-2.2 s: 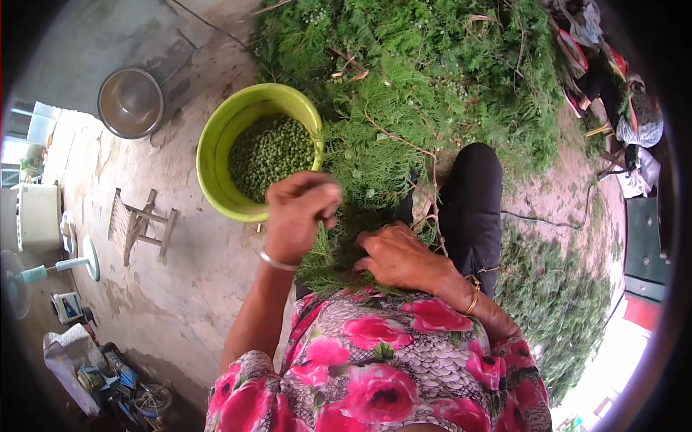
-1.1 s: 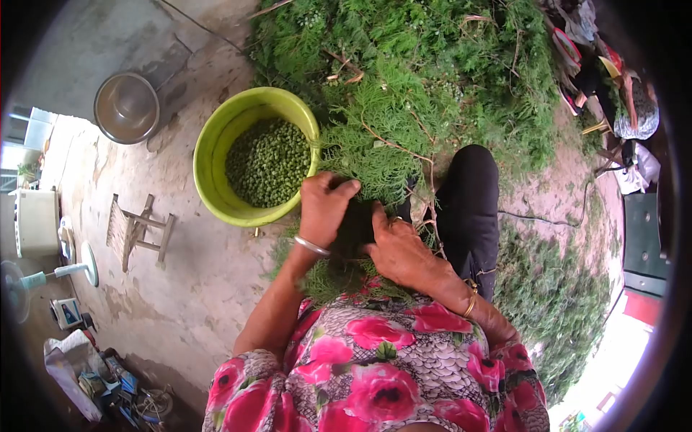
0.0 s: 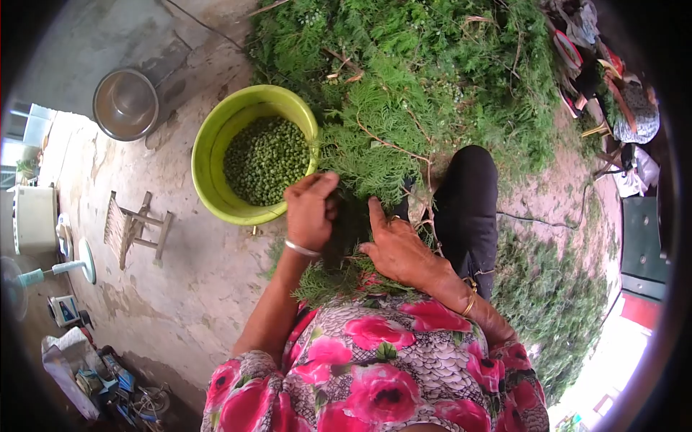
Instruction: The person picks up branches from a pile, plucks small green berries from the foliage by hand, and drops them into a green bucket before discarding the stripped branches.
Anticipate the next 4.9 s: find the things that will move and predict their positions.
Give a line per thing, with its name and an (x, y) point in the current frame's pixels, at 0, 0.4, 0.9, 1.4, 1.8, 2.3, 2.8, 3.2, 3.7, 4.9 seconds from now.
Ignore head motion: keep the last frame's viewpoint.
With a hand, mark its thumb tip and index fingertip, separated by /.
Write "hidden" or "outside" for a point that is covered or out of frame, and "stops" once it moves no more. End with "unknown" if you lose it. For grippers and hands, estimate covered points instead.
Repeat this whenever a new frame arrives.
handful of small green berries: hidden hidden (356, 176) (362, 185) (350, 188) (354, 181) (351, 185) (352, 189) (354, 191) hidden
left hand: (332, 176)/(331, 187) (227, 162)/(200, 143) (388, 259)/(375, 225) (376, 245)/(359, 216) (368, 240)/(353, 224) (363, 221)/(365, 210) (344, 223)/(344, 213) (339, 185)/(333, 183) (264, 176)/(272, 175) (350, 190)/(344, 189)
right hand: (367, 247)/(382, 201) (363, 246)/(383, 200) (395, 200)/(407, 180) (389, 187)/(403, 188) (376, 195)/(394, 194) (377, 189)/(395, 191) (374, 194)/(394, 194) (376, 194)/(393, 195) (377, 196)/(393, 194) (373, 199)/(388, 197)

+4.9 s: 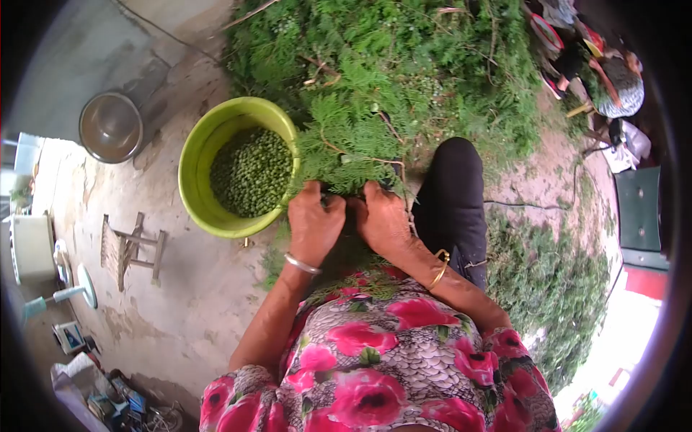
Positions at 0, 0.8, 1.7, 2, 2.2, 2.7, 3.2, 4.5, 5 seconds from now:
leafy cypress branch: (351, 186) (345, 192) (342, 195) (345, 196) (343, 196) (347, 194) (346, 194) (339, 199) (350, 198)
handful of small green berries: hidden (322, 200) (320, 204) (316, 202) (314, 200) (310, 195) hidden (320, 217) (347, 229)
left hand: (329, 194)/(323, 194) (329, 202)/(322, 193) (333, 200)/(325, 201) (320, 201)/(319, 198) (327, 196)/(326, 195) (325, 196)/(318, 193) (332, 205)/(321, 204) (339, 215)/(345, 209) (366, 240)/(371, 232)

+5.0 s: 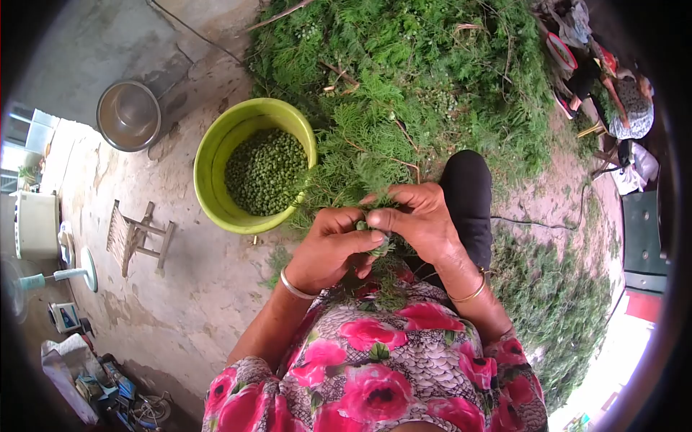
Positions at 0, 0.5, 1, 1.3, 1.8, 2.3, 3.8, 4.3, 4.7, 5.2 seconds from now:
leafy cypress branch: (368, 194) (375, 194) (362, 196) (362, 196) (362, 196) (360, 193) (385, 177) (375, 188) (357, 191) (353, 197)
handful of small green berries: (361, 226) (361, 214) (355, 223) (353, 223) (256, 187) hidden hidden hidden hidden hidden
left hand: (378, 237)/(384, 230) (361, 203)/(368, 201) (362, 212)/(366, 210) (359, 207)/(362, 203) (253, 183)/(254, 164) (310, 176)/(293, 151) (402, 175)/(394, 169) (261, 164)/(257, 141) (392, 257)/(394, 209) (389, 279)/(398, 234)
right hand: (372, 212)/(377, 209) (403, 202)/(408, 178) (383, 231)/(391, 223) (388, 220)/(392, 219) (387, 253)/(369, 233) (410, 172)/(413, 152) (407, 169)/(413, 184) (422, 157)/(413, 160) (400, 164)/(401, 159) (374, 205)/(386, 200)

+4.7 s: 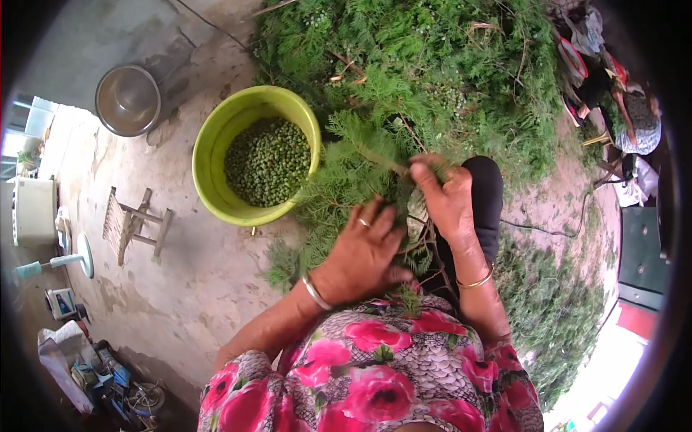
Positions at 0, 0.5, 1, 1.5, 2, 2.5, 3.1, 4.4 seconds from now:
leafy cypress branch: (368, 197) (362, 203) (369, 200) (369, 202) (388, 203) (389, 199) (390, 203) (421, 209)
left hand: (399, 265)/(405, 216) (393, 287)/(407, 243) (353, 224)/(346, 197) (400, 275)/(385, 222) (333, 200)/(329, 190) (379, 210)/(366, 205) (356, 189)/(358, 178) (416, 213)/(414, 198)
right hand: (413, 170)/(415, 164) (383, 210)/(395, 205) (388, 213)/(394, 199) (385, 211)/(404, 196) (425, 185)/(421, 216) (397, 207)/(407, 220) (419, 197)/(423, 227) (454, 209)/(426, 192)

